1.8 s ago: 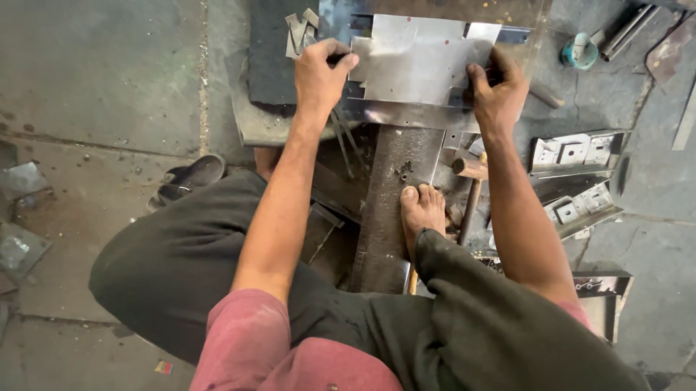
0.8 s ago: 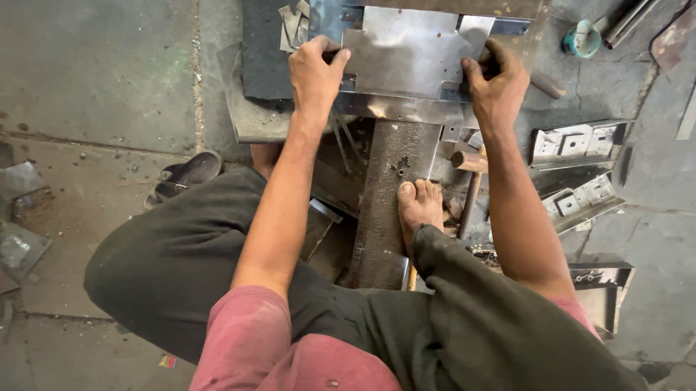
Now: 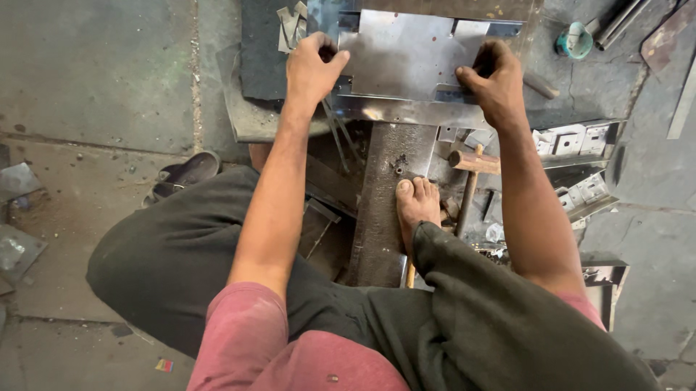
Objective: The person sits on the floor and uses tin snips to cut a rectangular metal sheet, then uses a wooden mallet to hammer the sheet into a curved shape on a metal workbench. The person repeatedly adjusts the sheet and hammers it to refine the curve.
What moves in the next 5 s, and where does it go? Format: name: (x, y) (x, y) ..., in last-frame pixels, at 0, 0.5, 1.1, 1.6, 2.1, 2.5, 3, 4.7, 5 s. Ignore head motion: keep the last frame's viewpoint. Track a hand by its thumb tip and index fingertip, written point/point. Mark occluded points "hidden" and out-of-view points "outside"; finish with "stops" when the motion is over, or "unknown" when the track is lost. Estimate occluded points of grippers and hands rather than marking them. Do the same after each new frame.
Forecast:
notched flat metal sheet: (407, 56) (410, 60) (402, 55) (397, 54) (397, 54) (396, 40) (407, 50) (429, 80) (390, 97)
left hand: (348, 52)/(336, 49) (353, 61)/(339, 55) (348, 59)/(333, 55) (342, 58)/(328, 54) (342, 56)/(329, 53) (348, 38)/(333, 26) (349, 40)/(339, 47) (453, 73)/(460, 55) (458, 89)/(473, 67)
right hand: (460, 69)/(475, 55) (471, 56)/(478, 49) (452, 63)/(474, 37) (448, 62)/(469, 36) (448, 62)/(470, 33) (456, 41)/(475, 21) (481, 86)/(472, 82) (525, 40)/(550, 29) (458, 183)/(486, 182)

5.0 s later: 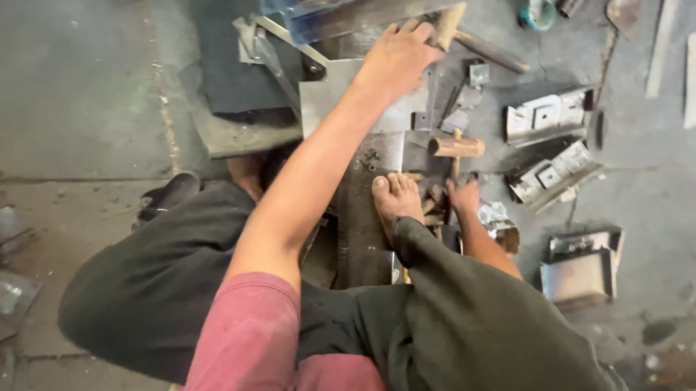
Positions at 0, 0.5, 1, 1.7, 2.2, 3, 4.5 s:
notched flat metal sheet: (353, 98) (395, 74) (397, 70) (386, 83) (367, 69) (376, 90) (350, 85)
wooden mallet with reddish-brown head: (456, 160) (497, 119) (394, 141) (446, 99) (516, 113) (391, 73) (418, 56)
left hand: (420, 81)/(431, 57) (342, 87)/(327, 80) (349, 84)/(333, 76) (357, 83)/(341, 72) (321, 71)/(308, 68) (354, 90)/(335, 75) (316, 92)/(297, 79)
right hand: (440, 171)/(467, 168) (456, 170)/(459, 160) (421, 192)/(429, 182) (428, 159)/(432, 146) (449, 118)/(452, 131) (416, 126)/(435, 118) (427, 134)/(441, 132)

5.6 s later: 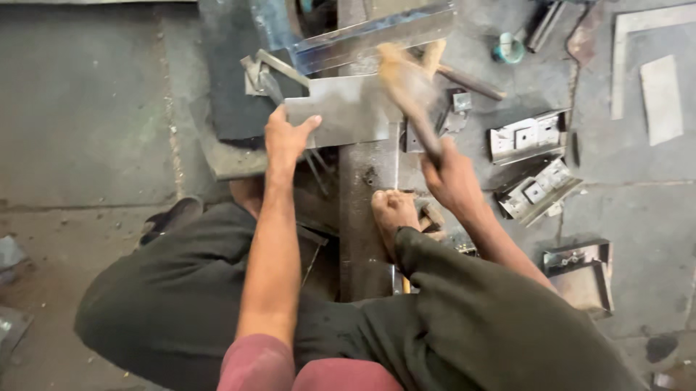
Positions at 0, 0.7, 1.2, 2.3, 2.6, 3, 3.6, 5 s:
wooden mallet with reddish-brown head: (416, 106) (466, 64) (464, 65) (465, 111) (467, 126) (441, 113) (457, 129) (413, 119)
left hand: (317, 119)/(300, 107) (312, 109)/(286, 96) (388, 126)/(392, 88) (390, 121)/(394, 86) (391, 124)/(394, 89) (392, 125)/(360, 60) (350, 125)/(370, 103) (348, 130)/(370, 102)
right hand: (431, 158)/(438, 149) (407, 116)/(418, 117) (405, 116)/(415, 119) (413, 153)/(419, 164) (408, 160)/(419, 170) (414, 164)/(424, 167) (430, 177)/(436, 179) (412, 181)/(422, 178)

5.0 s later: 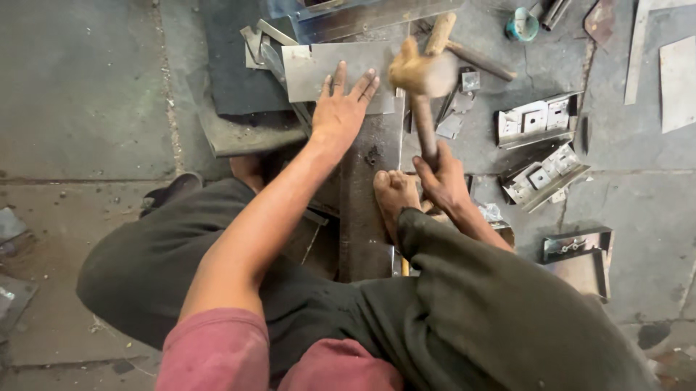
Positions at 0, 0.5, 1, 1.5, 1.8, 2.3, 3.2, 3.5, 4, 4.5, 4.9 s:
notched flat metal sheet: (339, 77) (343, 77) (344, 76) (366, 71) (363, 97) (355, 93) stops
wooden mallet with reddish-brown head: (422, 96) (418, 79) (424, 98) (448, 124) (415, 156) (409, 153) (409, 153) (407, 150) (423, 164) (559, 136) (521, 120)
left hand: (353, 106)/(377, 76) (353, 108)/(379, 77) (354, 106)/(378, 75) (357, 88)/(377, 74) (359, 75)/(373, 52) (386, 120)/(386, 70) (393, 133)/(390, 66) (394, 133)/(397, 69) stops
right hand: (417, 161)/(428, 158) (430, 144)/(447, 140) (434, 156)/(450, 152) (437, 175)/(447, 180) (419, 178)/(431, 164) (411, 102)/(404, 98) (408, 95)/(405, 91) (390, 158)/(395, 125) (408, 165)/(415, 169) (530, 146)/(564, 132) (487, 147)/(514, 144)

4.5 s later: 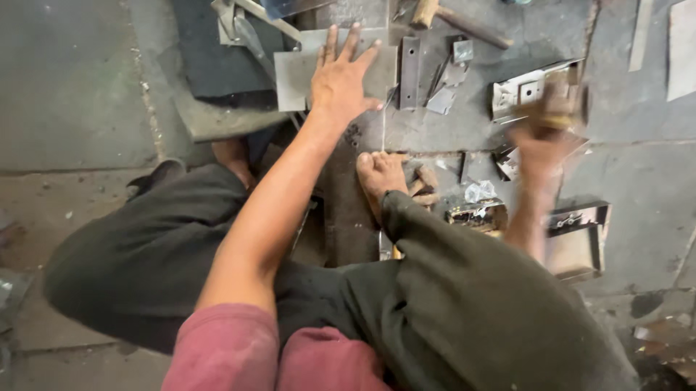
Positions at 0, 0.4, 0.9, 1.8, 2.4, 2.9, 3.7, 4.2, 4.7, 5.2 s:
notched flat metal sheet: (335, 72) (335, 71) (335, 69) (334, 69) (334, 66) (351, 43) (336, 54) (331, 52) stops
wooden mallet with reddish-brown head: (552, 111) (514, 94) (458, 73) (427, 90) (445, 76) (442, 108) (456, 27) (456, 25) (459, 40) (429, 70)
left hand: (378, 109)/(377, 41) (379, 108)/(379, 37) (378, 108)/(378, 40) (377, 110)/(379, 43) (379, 108)/(382, 36) (426, 74)/(423, 45) (293, 59)/(298, 55) (375, 74)/(373, 28) (377, 87)/(377, 31) (377, 85)/(379, 29)
right hand: (522, 122)/(559, 105) (479, 123)/(507, 119) (432, 134)/(435, 134) (394, 137)/(399, 146) (397, 119)/(409, 124) (404, 144)/(404, 151) (396, 86)/(407, 79) (393, 81)/(408, 76) (402, 96)/(414, 96) (432, 110)/(432, 121)

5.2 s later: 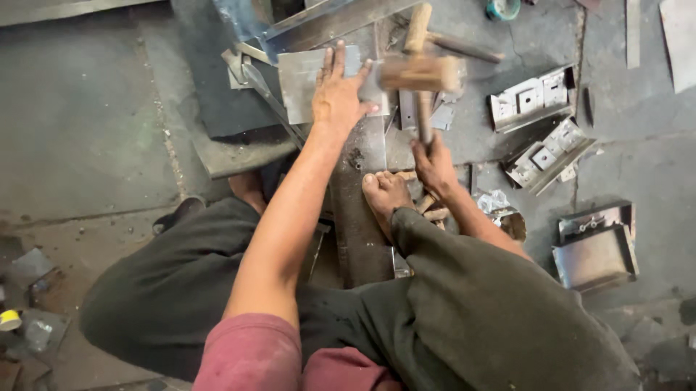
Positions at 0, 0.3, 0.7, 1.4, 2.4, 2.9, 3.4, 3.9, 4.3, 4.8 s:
wooden mallet with reddish-brown head: (422, 91) (464, 78) (445, 98) (465, 97) (439, 44) (439, 78) (450, 94) (514, 114) (422, 108) (416, 102)
right hand: (431, 127)/(431, 138) (427, 124)/(432, 137) (425, 152)/(431, 157) (417, 145)/(430, 153) (392, 91)/(406, 88) (414, 130)/(426, 130) (433, 146)/(439, 155) (451, 145)/(456, 150) (416, 157)/(424, 160) (407, 152)/(417, 154)

